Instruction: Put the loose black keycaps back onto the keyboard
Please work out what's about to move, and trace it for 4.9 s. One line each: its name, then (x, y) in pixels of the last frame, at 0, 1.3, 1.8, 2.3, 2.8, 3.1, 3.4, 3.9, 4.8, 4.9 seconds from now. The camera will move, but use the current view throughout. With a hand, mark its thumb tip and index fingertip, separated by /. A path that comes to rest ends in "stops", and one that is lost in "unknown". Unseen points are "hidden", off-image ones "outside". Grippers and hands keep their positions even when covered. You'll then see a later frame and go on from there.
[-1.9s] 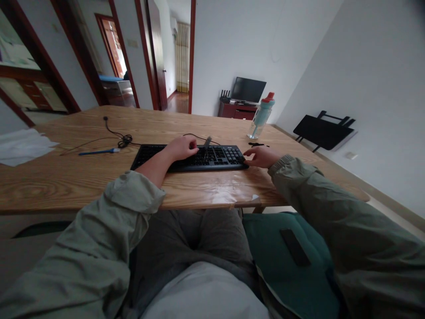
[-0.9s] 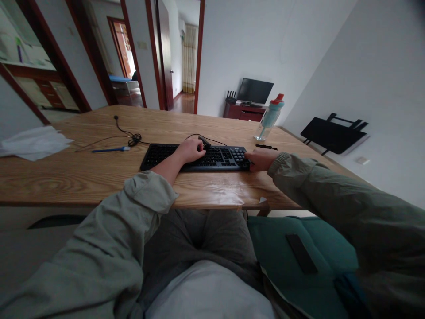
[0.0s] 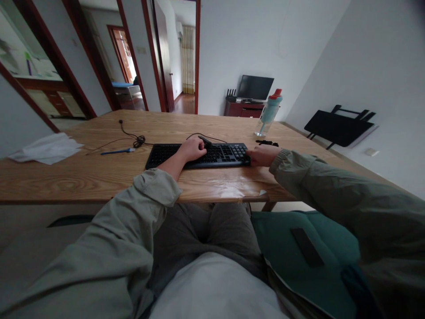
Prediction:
black-handled keycap puller: (207, 144) (206, 142) (205, 143) (206, 144) (204, 140) (188, 149) (181, 154) stops
black keycap: (247, 156) (311, 154) (310, 161) (295, 155) hidden hidden hidden hidden hidden hidden
left hand: (204, 151)/(202, 151) (206, 147)/(201, 148) (206, 146)/(200, 149) (207, 146)/(203, 149) (200, 135)/(198, 139) (173, 152)/(168, 154) (159, 211)/(165, 206) (175, 247)/(171, 232) (191, 161)/(179, 152) (185, 163)/(185, 150)
right hand: (252, 162)/(250, 158) (308, 157)/(313, 155) (313, 160)/(313, 160) (300, 153)/(296, 153) (293, 151)/(286, 147) (266, 222)/(256, 218) (228, 239)/(237, 220) (226, 235)/(221, 223) (234, 231)/(232, 221) (234, 232)/(232, 222)

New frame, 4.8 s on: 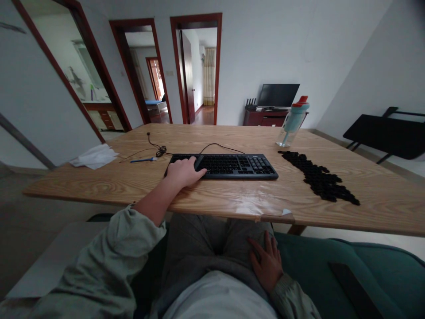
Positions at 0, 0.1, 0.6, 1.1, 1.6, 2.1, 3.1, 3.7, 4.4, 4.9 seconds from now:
black-handled keycap puller: (199, 161) (197, 164) (203, 148) (230, 156) (230, 155) (229, 156) (235, 156) (235, 157) (235, 156) (231, 153)
left hand: (205, 171)/(194, 162) (200, 172)/(201, 160) (206, 152)/(208, 146) (221, 155)/(221, 150) (224, 159)/(224, 153) (224, 160)/(227, 153) (227, 159)/(230, 155) (227, 160)/(228, 154) (226, 161)/(229, 154) (226, 160)/(227, 148)
right hand: (252, 251)/(250, 239) (252, 253)/(250, 240) (258, 208)/(246, 199) (230, 160)/(227, 155) (234, 159)/(228, 155) (235, 157)/(229, 156) (237, 160)/(239, 158) (238, 164)/(239, 157) (237, 161)/(238, 155) (238, 154)/(240, 156)

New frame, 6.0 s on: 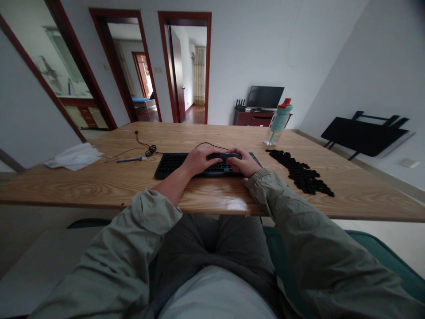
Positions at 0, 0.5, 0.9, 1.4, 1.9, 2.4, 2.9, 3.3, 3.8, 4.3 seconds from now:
black-handled keycap puller: (225, 156) (225, 156) (224, 155) (224, 149) (227, 153) (225, 157) (224, 163) (225, 165) (219, 147) (215, 150)
left hand: (222, 160)/(222, 155) (222, 162)/(222, 156) (219, 156)/(216, 156) (223, 161)/(222, 152) (223, 164)/(222, 160) (223, 166)/(221, 161) (222, 168)/(227, 158) (225, 171)/(232, 164) (223, 153)/(222, 148) (219, 157)/(222, 146)
right hand: (226, 159)/(227, 154) (228, 160)/(227, 153) (228, 162)/(227, 148) (224, 161)/(222, 156) (225, 165)/(222, 164) (226, 166)/(225, 166) (233, 150)/(234, 144) (232, 148)/(228, 150) (224, 158)/(224, 150) (220, 162)/(217, 154)

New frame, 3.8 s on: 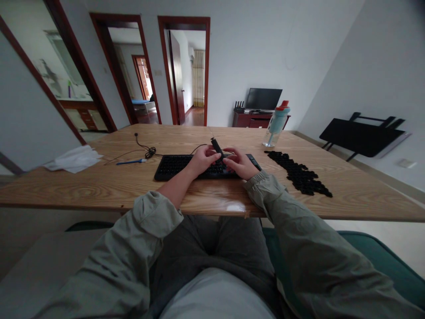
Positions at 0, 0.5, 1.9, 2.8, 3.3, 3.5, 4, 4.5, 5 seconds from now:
black-handled keycap puller: (218, 149) (214, 152) (214, 153) (216, 153) (234, 155) (237, 154) (274, 151) (281, 157) (278, 158)
left hand: (222, 155)/(221, 150) (218, 159)/(222, 148) (217, 163)/(217, 152) (212, 158)/(214, 152) (212, 156)/(209, 145) (217, 158)/(215, 155) (227, 159)/(228, 149) (220, 161)/(221, 160) (219, 161)/(221, 160)
right hand: (223, 159)/(223, 152) (219, 164)/(216, 156) (219, 166)/(214, 157) (221, 164)/(215, 150) (243, 152)/(236, 153) (247, 148)/(239, 150) (250, 150)/(250, 153) (256, 158)/(260, 160) (254, 159)/(258, 161)

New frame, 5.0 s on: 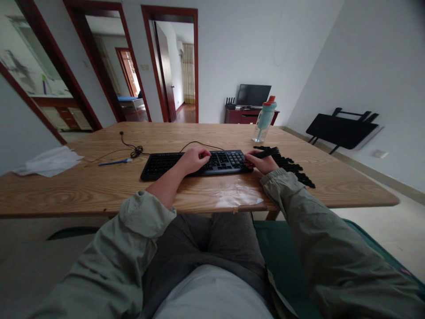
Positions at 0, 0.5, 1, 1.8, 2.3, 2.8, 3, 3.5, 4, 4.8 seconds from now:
black-handled keycap puller: (265, 153) (265, 153) (261, 152) (254, 174) (254, 153) (247, 143) (244, 142) (245, 144) (253, 143) hidden
left hand: (208, 159)/(210, 158) (209, 158)/(210, 158) (209, 159)/(211, 158) (211, 162)/(212, 161) (212, 164)/(214, 164) stops
right hand: (242, 155)/(246, 157) (242, 155)/(246, 158) (240, 154)/(244, 155) (241, 167)/(243, 167) (239, 157)/(243, 161) (235, 153)/(241, 157) (234, 155)/(238, 156) (234, 157)/(238, 159) (237, 154)/(241, 157) unknown

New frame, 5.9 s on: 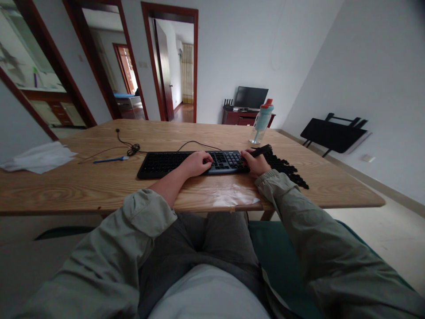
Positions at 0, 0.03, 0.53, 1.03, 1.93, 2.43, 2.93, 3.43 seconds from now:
black-handled keycap puller: (260, 151) (260, 150) (258, 147) (256, 148) (250, 151) (244, 143) (244, 143) (246, 146)
right hand: (241, 152)/(241, 157) (241, 152)/(241, 157) (240, 151)/(239, 155) (239, 151)/(240, 157) (236, 156)/(238, 159) (233, 151)/(234, 156) (232, 152)/(237, 158) (232, 158)/(236, 160)

